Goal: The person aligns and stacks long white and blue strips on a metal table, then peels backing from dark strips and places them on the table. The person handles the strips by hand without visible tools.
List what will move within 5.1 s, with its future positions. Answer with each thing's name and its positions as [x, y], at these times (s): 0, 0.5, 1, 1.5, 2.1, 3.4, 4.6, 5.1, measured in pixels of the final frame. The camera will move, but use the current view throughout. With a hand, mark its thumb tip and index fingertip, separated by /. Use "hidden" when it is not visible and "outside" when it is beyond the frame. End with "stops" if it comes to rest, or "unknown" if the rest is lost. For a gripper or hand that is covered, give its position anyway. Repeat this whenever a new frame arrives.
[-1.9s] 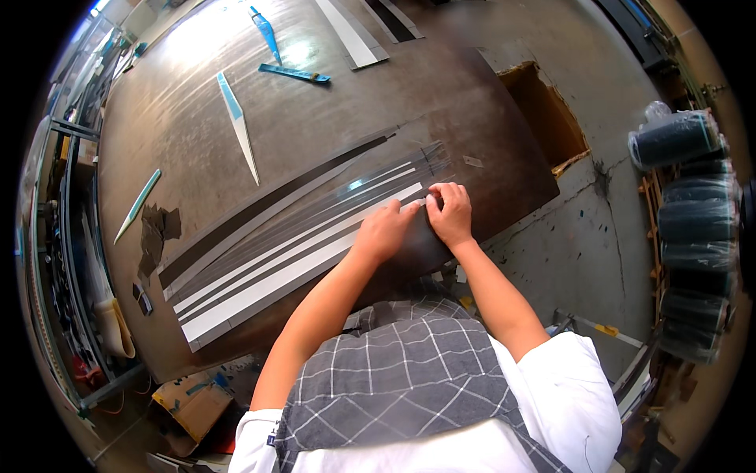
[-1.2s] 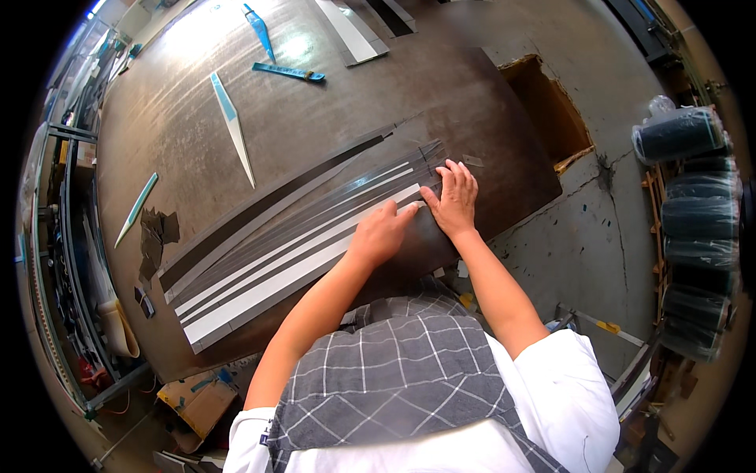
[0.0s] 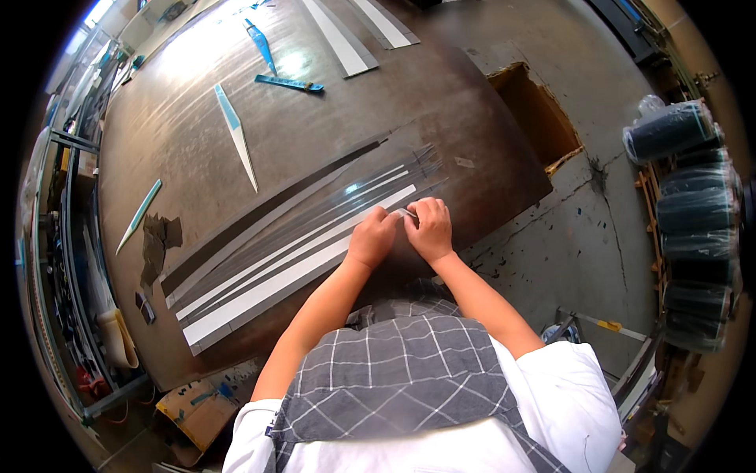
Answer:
white backing strip: [301, 270] [283, 264] [262, 271] [266, 358] [289, 351] [564, 149] hidden hidden
long dark tapered strip: [305, 278] [288, 272] [258, 277] [272, 258] [273, 260] [307, 264] [312, 264] [290, 196]
left hand: [392, 224]/[397, 216] [379, 246]/[373, 226] [298, 281]/[279, 260] [209, 308]/[197, 299] [187, 306]/[188, 304] [311, 270]/[298, 248] [308, 270]/[292, 259] [265, 207]/[256, 201]
right hand: [407, 216]/[410, 214] [383, 246]/[382, 245] [317, 382]/[311, 379] outside [448, 454]/[460, 446] [580, 128]/[581, 125] [379, 236]/[380, 231] [348, 165]/[345, 152]

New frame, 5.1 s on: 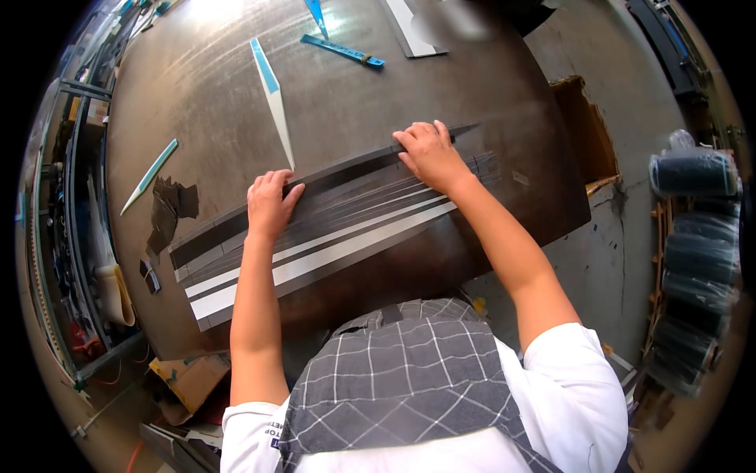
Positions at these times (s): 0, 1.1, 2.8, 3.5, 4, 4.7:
long dark tapered strip: [331, 181] [303, 174] stops
left hand: [301, 190]/[291, 180] [444, 231]/[461, 215] [445, 230]/[462, 214] [443, 230]/[461, 214] [445, 228]/[458, 215] [444, 230]/[449, 222]
right hand: [403, 159]/[401, 143] [471, 215]/[474, 214] [467, 225]/[472, 211] [467, 211]/[472, 210] [463, 220]/[468, 222] [456, 227]/[462, 227]

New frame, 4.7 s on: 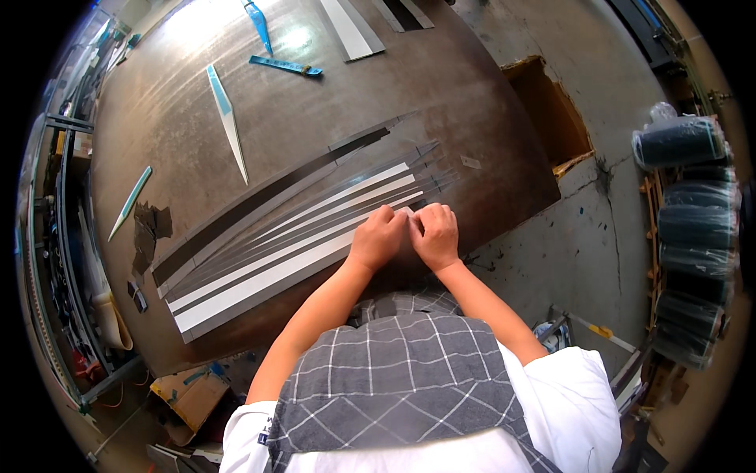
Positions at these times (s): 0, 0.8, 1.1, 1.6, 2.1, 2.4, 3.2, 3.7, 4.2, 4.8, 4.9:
white backing strip: [293, 266] [284, 268] [279, 272] [247, 332] [275, 382] [280, 373] [298, 320] [398, 264] [617, 104] hidden hidden
long dark tapered strip: [298, 276] [292, 270] [301, 261] [310, 229] [315, 218] [321, 213] [321, 213] [321, 213] [309, 246] [309, 257] [310, 255]
left hand: [399, 224]/[404, 216] [384, 248]/[384, 228] [345, 273]/[337, 244] [259, 308]/[238, 288] [202, 321]/[193, 311] [190, 313]/[184, 302] [228, 348]/[223, 347] [345, 305]/[335, 290] [313, 275]/[316, 247] [308, 281]/[309, 249] [308, 279]/[309, 248]
right hand: [412, 219]/[417, 219] [394, 241]/[399, 241] [356, 307]/[358, 304] outside outside outside/[479, 465] [450, 332]/[456, 329] [418, 280]/[417, 275] [597, 104]/[606, 103] [432, 165]/[457, 133] [424, 184]/[441, 149]

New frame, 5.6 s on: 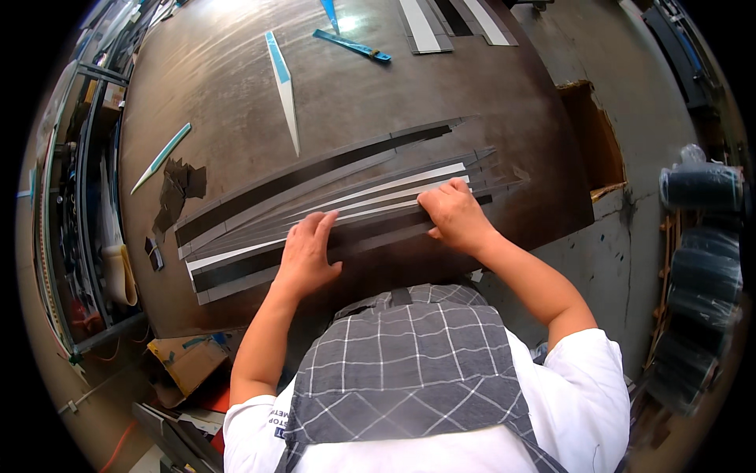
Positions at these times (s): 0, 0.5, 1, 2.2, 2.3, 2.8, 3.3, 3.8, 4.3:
long dark tapered strip: [345, 234] [327, 174] [308, 176] stops
left hand: [336, 259]/[333, 215] [306, 199]/[302, 156] [350, 245]/[331, 214] [418, 229]/[438, 214] [419, 229]/[439, 213] [420, 228]/[440, 213] [420, 230]/[440, 214] [423, 228]/[443, 213] [432, 231]/[450, 211]
right hand: [429, 230]/[425, 207] [404, 156]/[408, 126] [436, 221]/[451, 182] [450, 209]/[453, 207] [452, 207]/[454, 206] [452, 210]/[455, 208] [452, 210]/[455, 208] [453, 214]/[457, 206] [458, 206]/[461, 205]

